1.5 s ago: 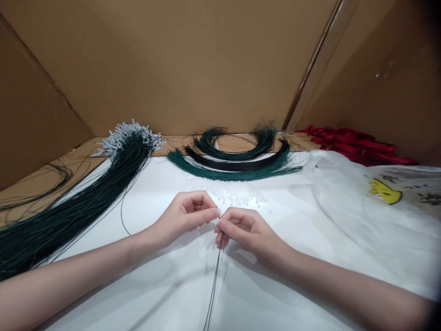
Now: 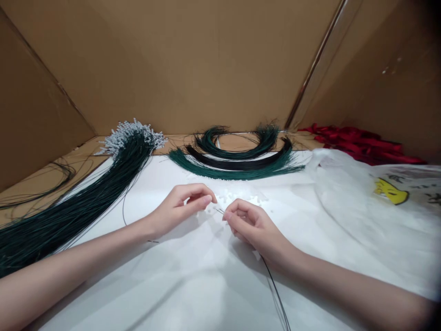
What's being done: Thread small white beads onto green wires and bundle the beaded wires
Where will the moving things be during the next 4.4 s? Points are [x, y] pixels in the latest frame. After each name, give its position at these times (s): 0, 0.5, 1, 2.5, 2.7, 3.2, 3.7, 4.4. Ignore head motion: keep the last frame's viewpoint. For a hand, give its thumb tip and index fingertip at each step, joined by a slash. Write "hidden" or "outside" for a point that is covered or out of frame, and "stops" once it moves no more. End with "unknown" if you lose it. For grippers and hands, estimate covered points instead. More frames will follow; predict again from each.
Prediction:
thin green wire strands: [267, 268] [269, 270] [273, 272] [276, 278] [276, 279] stops
small white bead: hidden [211, 210] [216, 217] [216, 220] stops
left hand: [214, 200]/[215, 208] [211, 207]/[210, 211] [217, 220]/[212, 211] [219, 223]/[215, 214] stops
right hand: [222, 212]/[227, 221] [222, 212]/[229, 222] [221, 216]/[226, 223] [224, 225]/[227, 230] stops

